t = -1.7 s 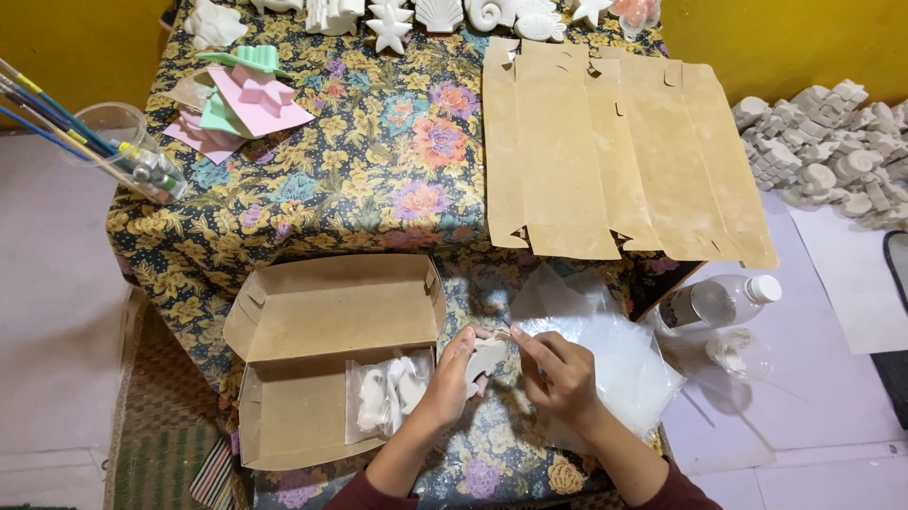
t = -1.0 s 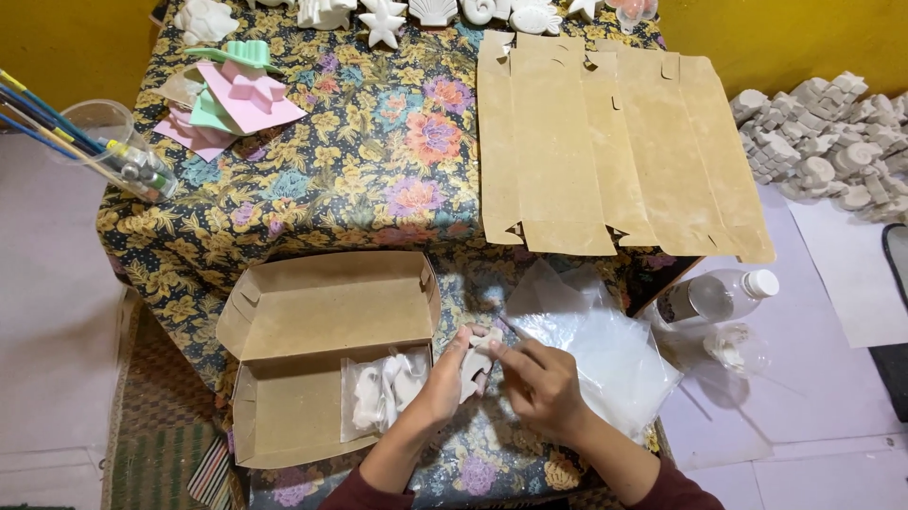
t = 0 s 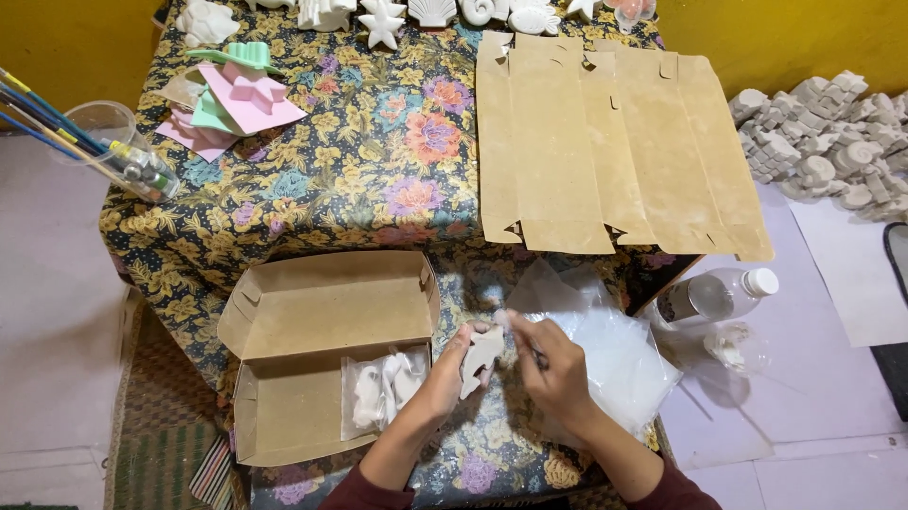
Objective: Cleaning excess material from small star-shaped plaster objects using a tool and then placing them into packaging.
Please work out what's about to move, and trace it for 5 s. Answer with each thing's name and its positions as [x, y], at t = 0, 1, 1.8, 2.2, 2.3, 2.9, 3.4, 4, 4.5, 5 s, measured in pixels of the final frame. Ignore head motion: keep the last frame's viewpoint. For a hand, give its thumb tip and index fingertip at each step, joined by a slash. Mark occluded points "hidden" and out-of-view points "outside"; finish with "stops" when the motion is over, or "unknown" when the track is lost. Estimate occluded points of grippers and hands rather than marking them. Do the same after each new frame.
white plaster dolphin figure: [481, 357] [473, 321] [480, 319] [481, 325] [481, 326] [484, 326] [485, 325] [492, 329] [488, 338] [491, 340]
small flat scraping tool: [516, 331] [516, 316] [501, 330] [524, 313] [519, 321] [509, 327] [507, 320] [510, 321] stops
left hand: [462, 327]/[494, 337] [474, 326]/[467, 321] [479, 330]/[468, 327] [489, 333]/[495, 317] [489, 335]/[490, 322] [493, 334]/[500, 313] [501, 342]/[494, 298] [501, 350]/[495, 303] [491, 364]/[500, 309] [500, 359]/[504, 312]
right hand: [518, 343]/[508, 320] [527, 330]/[527, 318] [511, 343]/[502, 328] [527, 333]/[528, 327] [521, 339]/[518, 330] [522, 344]/[524, 338] [519, 336]/[521, 329] [515, 343]/[515, 329] [535, 333]/[536, 327] [529, 339]/[528, 331]

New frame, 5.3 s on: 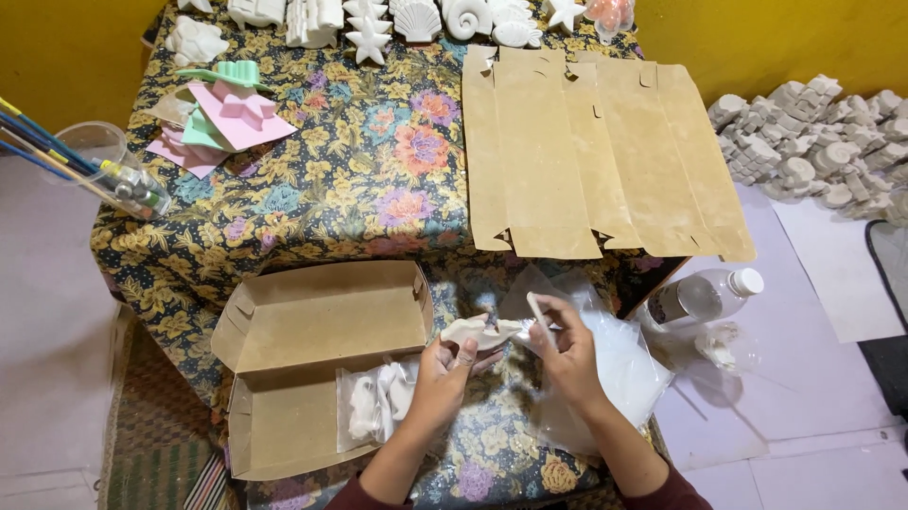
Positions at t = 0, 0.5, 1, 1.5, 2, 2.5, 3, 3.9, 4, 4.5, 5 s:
white plaster dolphin figure: [480, 333] [498, 352] [485, 338] [485, 341] [489, 330] [490, 328] [486, 330] [490, 339] [491, 347] [492, 347] [494, 340]
small flat scraping tool: [539, 315] [540, 337] [508, 341] [511, 331] [488, 352] [490, 350] [485, 352] [495, 354] [515, 327] [513, 334] hidden
left hand: [477, 340]/[473, 332] [511, 370]/[507, 340] [491, 346]/[492, 323] [495, 348]/[494, 324] [470, 339]/[489, 329] [475, 341]/[491, 329] [473, 337]/[488, 326] [476, 343]/[495, 335] [478, 345]/[496, 336] stops
right hand: [530, 331]/[528, 305] [528, 343]/[515, 329] [517, 347]/[519, 347] [519, 343]/[522, 339] [505, 356]/[502, 348] [506, 356]/[499, 348] [505, 360]/[496, 348] [505, 356]/[503, 347] [515, 344]/[520, 336] [519, 347]/[522, 341] [500, 375]/[510, 324]

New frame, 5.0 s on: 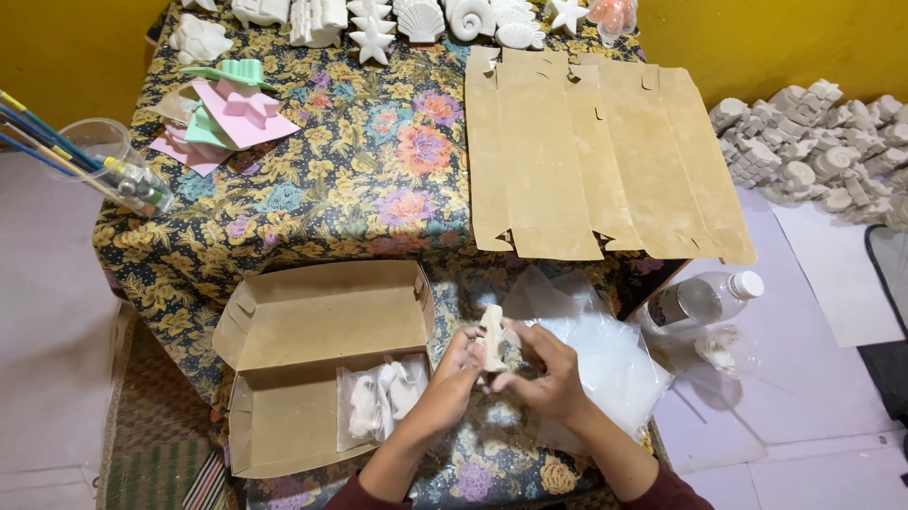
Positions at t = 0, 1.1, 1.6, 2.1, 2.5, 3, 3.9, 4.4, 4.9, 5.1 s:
white plaster dolphin figure: [494, 339] [484, 348] [477, 346] [480, 343] [495, 355] [493, 351] [499, 337] [474, 333] [492, 348] [491, 348]
small flat scraping tool: hidden [497, 365] [488, 382] [502, 359] [506, 334] [513, 340] [545, 370] [495, 369] [498, 366] [494, 361]
left hand: [484, 345]/[494, 333] [484, 345]/[495, 358] [478, 342]/[489, 344] [468, 338]/[487, 329] [481, 345]/[480, 328] [480, 341]/[494, 360] [478, 337]/[490, 333] [472, 337]/[479, 340] [487, 349]/[506, 349] [482, 344]/[505, 343]
right hand: [500, 374]/[510, 323] [512, 366]/[503, 360] [509, 377]/[495, 375] [514, 366]/[510, 363] [519, 348]/[516, 337] [515, 356]/[512, 349] [525, 361]/[517, 353] [504, 372]/[504, 366] [513, 364]/[506, 360] [511, 361]/[504, 354]

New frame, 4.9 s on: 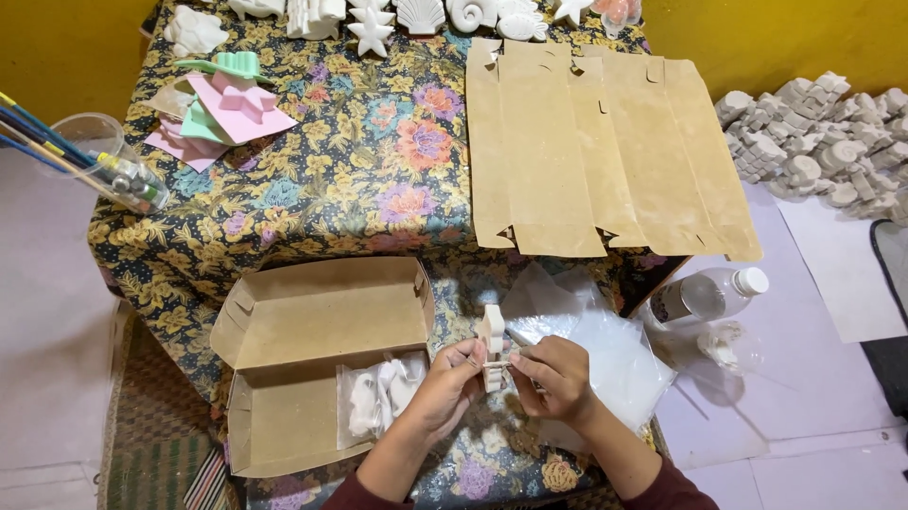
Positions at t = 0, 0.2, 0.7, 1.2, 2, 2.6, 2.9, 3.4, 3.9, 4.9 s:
white plaster dolphin figure: [492, 346] [491, 345] [491, 343] [483, 341] [486, 349] [497, 354] [503, 360] [469, 344] [472, 346] [479, 342]
small flat scraping tool: [498, 364] [494, 360] [498, 350] [488, 358] [506, 342] [511, 319] [534, 348] [504, 374] [494, 362] [493, 359]
left hand: [487, 346]/[507, 347] [483, 341]/[505, 340] [480, 339]/[501, 335] [475, 338]/[495, 332] [472, 343]/[485, 335] [485, 346]/[506, 361] [486, 344]/[504, 368] [456, 332]/[480, 345] [462, 332]/[486, 356] [464, 328]/[490, 344]
right hand: [513, 363]/[507, 358] [512, 359]/[505, 352] [515, 352]/[509, 346] [513, 372]/[498, 360] [513, 358]/[508, 352] [528, 337]/[519, 314] [509, 375]/[503, 348] [511, 382]/[512, 367] [499, 366]/[502, 366] [505, 364]/[504, 357]

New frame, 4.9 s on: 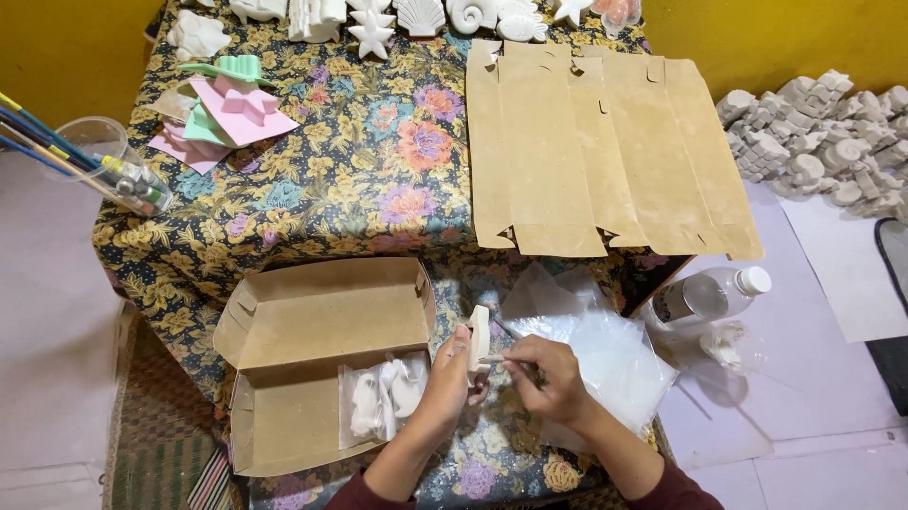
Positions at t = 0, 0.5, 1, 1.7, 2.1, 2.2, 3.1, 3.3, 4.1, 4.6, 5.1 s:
white plaster dolphin figure: [480, 341] [484, 347] [502, 357] [485, 342] [482, 337] [475, 336] [489, 345] stops
small flat scraping tool: [494, 358] [491, 368] [522, 314] [494, 369] [495, 370] [491, 368] [490, 362] [493, 350] [490, 360] [512, 342] [503, 354]
left hand: [465, 328]/[491, 344] [478, 336]/[493, 355] [500, 352]/[515, 361] [480, 345]/[488, 338] [470, 335]/[474, 322] [465, 334]/[463, 324] [482, 346]/[495, 339] [484, 350]/[496, 339] [483, 341]/[495, 350] [480, 348]/[501, 338] [478, 340]/[489, 328]
right hand: [506, 364]/[505, 356] [506, 364]/[506, 363] [525, 334]/[517, 312] [497, 397]/[496, 367] [500, 373]/[501, 361] [502, 369]/[499, 359] [510, 364]/[502, 365] [512, 352]/[507, 343] [507, 365]/[506, 369] [523, 349]/[522, 356] [517, 354]/[519, 358]

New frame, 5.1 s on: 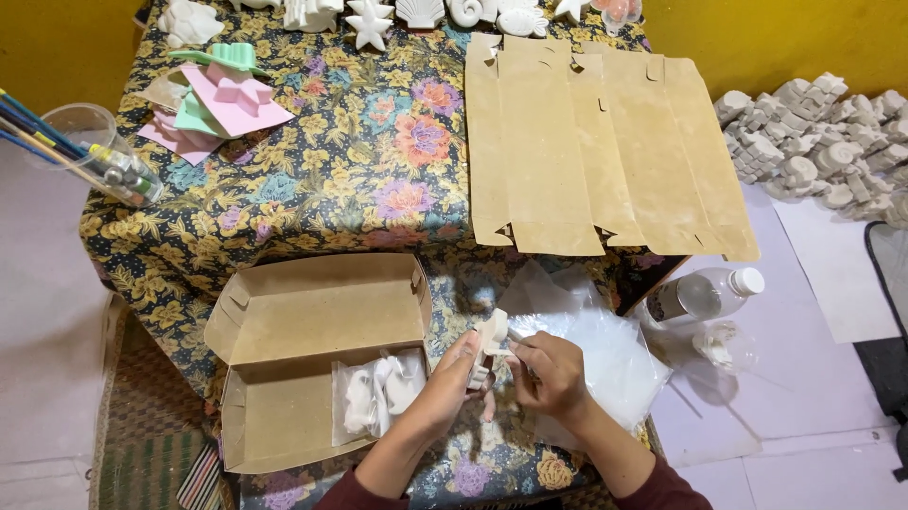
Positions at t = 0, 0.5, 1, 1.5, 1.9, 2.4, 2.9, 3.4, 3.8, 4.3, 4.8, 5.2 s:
white plaster dolphin figure: [487, 346] [503, 348] [476, 343] [474, 344] [483, 351] [488, 365] [490, 345] [495, 352] [497, 363] [497, 363] [497, 363] hidden
small flat scraping tool: [501, 353] [500, 357] [498, 361] [482, 368] [497, 351] [504, 334] [518, 329] [530, 335] [540, 339] [552, 344] hidden hidden
clear plastic bag: hidden hidden hidden hidden hidden hidden hidden hidden hidden [574, 293] [516, 388] [490, 365]
left hand: [476, 338]/[487, 326] [485, 339]/[505, 339] [466, 330]/[487, 326] [469, 333]/[492, 342] [482, 337]/[490, 369] [489, 349]/[499, 371] [511, 360]/[511, 356] [479, 407]/[464, 360] [475, 415]/[478, 394] [519, 429]/[518, 406] [508, 414]/[503, 411] [458, 399]/[453, 391]
right hand: [515, 353]/[517, 356] [512, 358]/[506, 331] [509, 372]/[509, 353] [499, 367]/[507, 368] [511, 353]/[515, 351] [513, 345]/[516, 341] [526, 337]/[503, 304] [500, 356]/[502, 336] [513, 359]/[511, 342] [595, 298]/[596, 307] [595, 392]/[608, 390] [549, 367]/[603, 326]

